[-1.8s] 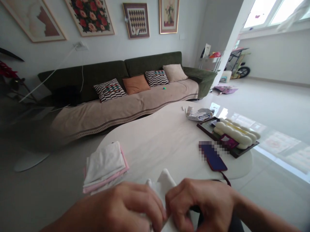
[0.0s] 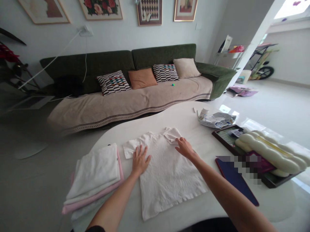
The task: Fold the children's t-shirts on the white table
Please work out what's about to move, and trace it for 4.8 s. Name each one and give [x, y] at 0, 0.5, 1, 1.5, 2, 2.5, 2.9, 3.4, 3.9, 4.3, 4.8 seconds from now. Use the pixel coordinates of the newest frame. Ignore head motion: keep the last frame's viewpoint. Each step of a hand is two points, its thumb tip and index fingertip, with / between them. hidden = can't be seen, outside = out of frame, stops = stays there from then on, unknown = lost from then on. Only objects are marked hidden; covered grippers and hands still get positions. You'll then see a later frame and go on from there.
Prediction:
white t-shirt with cartoon print: [166, 171] [168, 171] [169, 165] [169, 160] [168, 163] [169, 163] [181, 161] [181, 161] [176, 167] [176, 176] [172, 175]
right hand: [177, 147]/[176, 144] [187, 143]/[186, 139] unknown

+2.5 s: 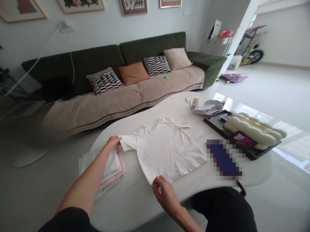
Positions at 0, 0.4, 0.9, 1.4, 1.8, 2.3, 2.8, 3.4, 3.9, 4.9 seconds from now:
white t-shirt with cartoon print: [165, 150] [176, 146] [176, 146] [172, 151] [173, 159] [170, 158] [161, 159] [159, 160] [158, 159] [156, 152]
left hand: [123, 137]/[123, 137] [147, 121]/[147, 122] [153, 129]/[151, 125] [156, 146]/[153, 137] [181, 135]/[178, 132] [164, 128]/[165, 128] [149, 133]/[143, 127] [160, 140]/[158, 133] [168, 204]/[166, 179] [145, 142]/[145, 142]
right hand: [157, 185]/[155, 188] [177, 173]/[179, 176] [175, 173]/[172, 167] [156, 202]/[153, 179] [196, 166]/[196, 161] [192, 171]/[189, 168] [178, 184]/[171, 177] [173, 173]/[168, 162] [190, 194]/[179, 176] [166, 139]/[165, 138]

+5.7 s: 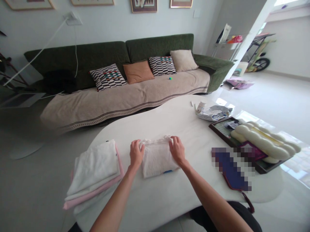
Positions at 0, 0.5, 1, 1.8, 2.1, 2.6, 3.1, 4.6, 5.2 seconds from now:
white t-shirt with cartoon print: [158, 157] [156, 158] [163, 154] [174, 147] [178, 131] [185, 118] [188, 121] stops
white number 7 jersey with navy trim: [94, 168] [94, 168] [94, 168] [94, 168] [94, 168] [94, 168] [94, 168] [136, 160] [149, 172]
left hand: [145, 146]/[144, 141] [148, 158]/[148, 148] [138, 170]/[140, 160] [138, 170]/[140, 160] [138, 169]/[140, 159] [138, 170]/[140, 160] [130, 173]/[132, 164] [143, 183]/[146, 173] [174, 198]/[175, 183]
right hand: [169, 143]/[169, 139] [157, 169]/[155, 152] unknown

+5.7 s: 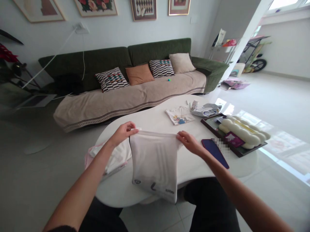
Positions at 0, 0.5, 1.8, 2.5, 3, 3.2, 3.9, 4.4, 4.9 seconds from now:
white number 7 jersey with navy trim: [155, 164] [161, 124] [162, 145] [165, 148] [168, 152] [167, 152] [164, 151] [166, 151] [173, 150]
plain white t-shirt: [118, 157] [118, 157] [115, 152] [110, 148] stops
left hand: [140, 130]/[137, 129] [139, 147]/[139, 144] [104, 154]/[101, 154] [136, 133]/[133, 129] [137, 133]/[136, 132] [132, 134]/[132, 132] [131, 138]/[126, 133] [132, 137]/[132, 133] unknown
right hand: [176, 137]/[177, 142] [187, 139]/[181, 137] [179, 165]/[175, 162] [190, 163]/[189, 165] [175, 138]/[173, 138] [175, 134]/[172, 133] [153, 173]/[153, 159] [156, 181]/[153, 182] [177, 168]/[177, 170]

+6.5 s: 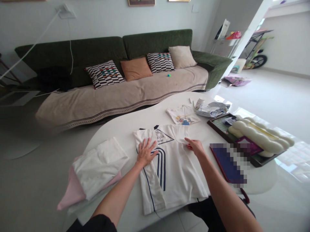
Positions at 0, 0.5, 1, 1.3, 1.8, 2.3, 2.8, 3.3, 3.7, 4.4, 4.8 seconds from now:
white number 7 jersey with navy trim: [170, 168] [161, 171] [158, 169] [158, 168] [157, 169] [156, 170] [156, 166] [155, 168] [155, 169] [159, 192] [157, 171]
left hand: [157, 152]/[156, 141] [149, 147]/[147, 138] [148, 143]/[149, 139] [147, 138]/[147, 133] [152, 139]/[152, 132] [165, 137]/[161, 128] [159, 199]/[159, 178] [153, 216]/[158, 204] [151, 227]/[158, 208] [143, 215]/[155, 205] [139, 161]/[141, 158]

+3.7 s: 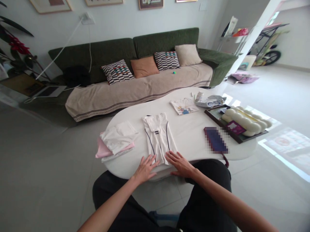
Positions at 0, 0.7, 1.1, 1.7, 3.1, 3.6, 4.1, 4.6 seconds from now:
white number 7 jersey with navy trim: [159, 139] [161, 146] [160, 143] [157, 138] [171, 134] [185, 138] [187, 122] [183, 96]
left hand: [155, 172]/[160, 162] [151, 156]/[158, 154] [147, 135]/[148, 133] [155, 138]/[155, 131] [145, 142]/[147, 136] [156, 136]/[156, 131] stops
right hand: [173, 168]/[165, 156] [178, 151]/[168, 149] [168, 131]/[163, 126] [157, 139]/[154, 133] [179, 136]/[174, 135] [196, 140]/[192, 140] [192, 119]/[189, 118] [187, 100]/[186, 99]

